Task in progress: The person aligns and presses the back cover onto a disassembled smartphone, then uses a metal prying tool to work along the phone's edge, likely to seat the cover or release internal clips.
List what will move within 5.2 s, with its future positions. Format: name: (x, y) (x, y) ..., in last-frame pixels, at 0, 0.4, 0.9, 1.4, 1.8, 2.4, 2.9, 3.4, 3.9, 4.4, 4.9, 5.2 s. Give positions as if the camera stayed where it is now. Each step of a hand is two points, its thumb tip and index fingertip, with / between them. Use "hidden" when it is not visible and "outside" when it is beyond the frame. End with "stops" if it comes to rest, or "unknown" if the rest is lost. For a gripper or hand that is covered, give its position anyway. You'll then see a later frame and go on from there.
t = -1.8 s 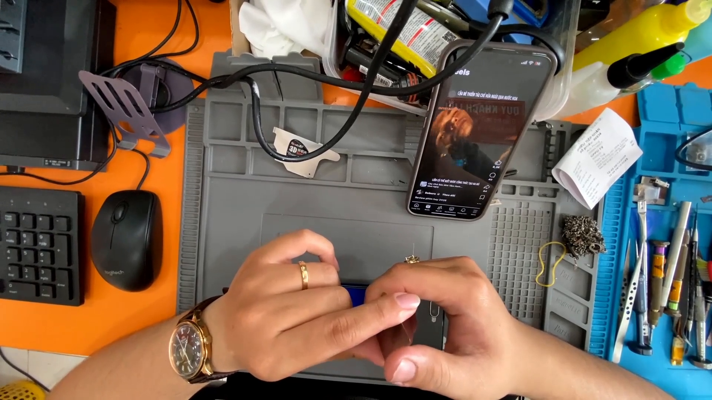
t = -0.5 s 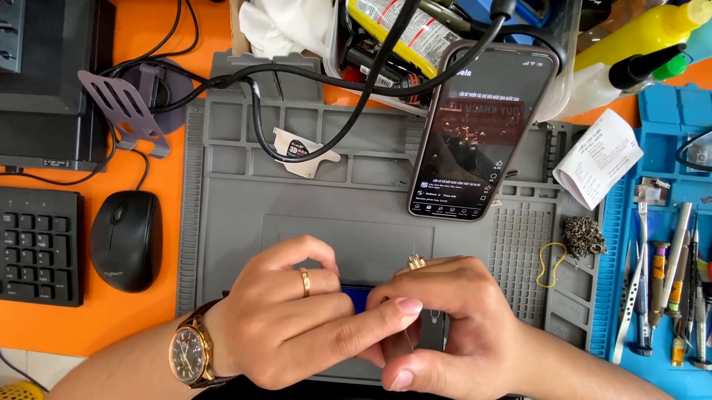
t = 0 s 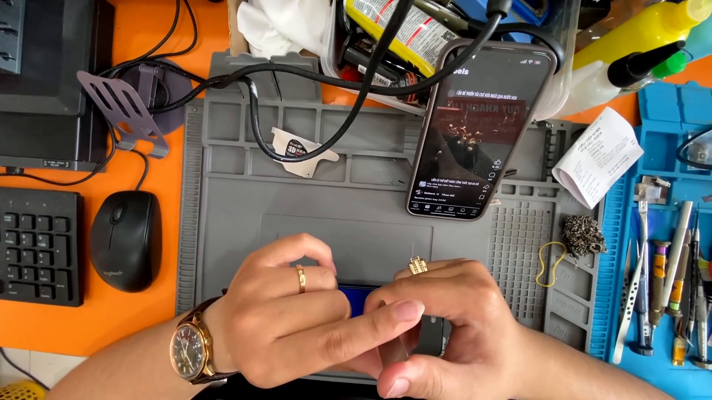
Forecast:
thin metal prying tool: (394, 349) (389, 352) (389, 353) (397, 357) (398, 356) (399, 362) (408, 365) (402, 361) (396, 361) (395, 364) (395, 367) (395, 371)
left hand: (372, 330)/(408, 305) (371, 332)/(413, 312) (374, 336)/(412, 313) (371, 329)/(416, 316) (376, 329)/(417, 314) (400, 351)/(415, 318) (402, 354)/(407, 334) (391, 334)/(414, 319) (380, 338)/(415, 315) (383, 337)/(414, 321) (382, 335)/(413, 328) (384, 338)/(413, 332)
right hand: (382, 380)/(384, 345) (374, 383)/(381, 349) (375, 386)/(383, 347) (392, 391)/(383, 336) (400, 388)/(380, 332) (410, 383)/(384, 334) (432, 378)/(390, 345) (423, 375)/(374, 324) (413, 374)/(367, 331) stops

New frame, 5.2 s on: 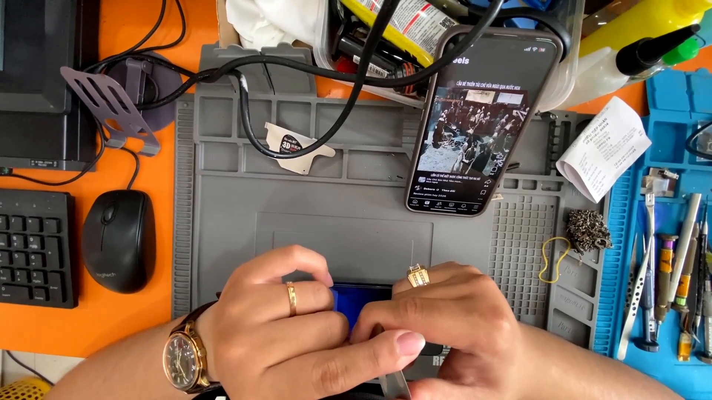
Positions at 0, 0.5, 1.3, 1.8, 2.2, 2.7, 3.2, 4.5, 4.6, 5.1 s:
thin metal prying tool: (393, 380) (392, 383) (393, 384) (392, 365) (395, 373) (395, 389) (421, 365) (399, 384) (401, 375) (395, 386)
left hand: (382, 344)/(411, 338) (380, 351)/(411, 342) (378, 357)/(414, 343) (366, 340)/(413, 324) (372, 341)/(417, 331) (377, 360)/(414, 354) (395, 370)/(417, 351) (366, 357)/(410, 352) (363, 358)/(412, 347) (375, 364)/(405, 351)
right hand: (413, 393)/(361, 337) (414, 391)/(358, 335) (410, 393)/(355, 339) (391, 391)/(359, 338) (400, 385)/(360, 341) (416, 393)/(357, 342) (435, 397)/(374, 330) (397, 382)/(368, 341) (398, 385)/(371, 347) (409, 399)/(373, 362)

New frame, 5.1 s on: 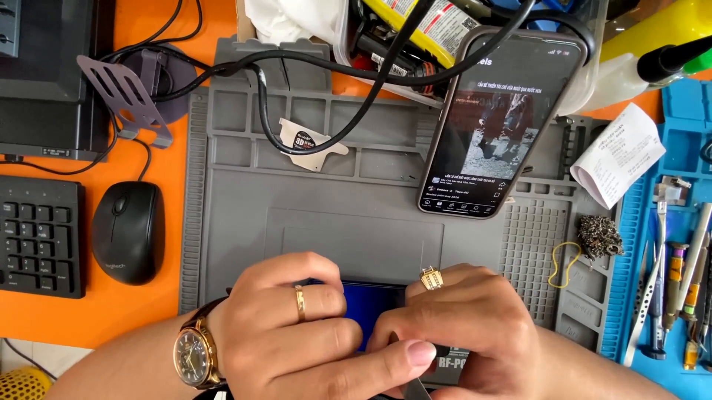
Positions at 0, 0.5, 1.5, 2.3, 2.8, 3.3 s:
thin metal prying tool: (413, 386) (412, 376) (407, 386) (388, 379) (397, 363) (385, 352)
left hand: (391, 363)/(421, 351) (391, 349)/(425, 343) (385, 371)/(427, 343) (394, 354)/(365, 365) (400, 353)/(387, 345) (404, 361)/(384, 346)
right hand: (437, 399)/(387, 361) (421, 396)/(382, 354) (414, 388)/(405, 356) (384, 382)/(395, 354) (407, 384)/(413, 357) (390, 387)/(404, 349)

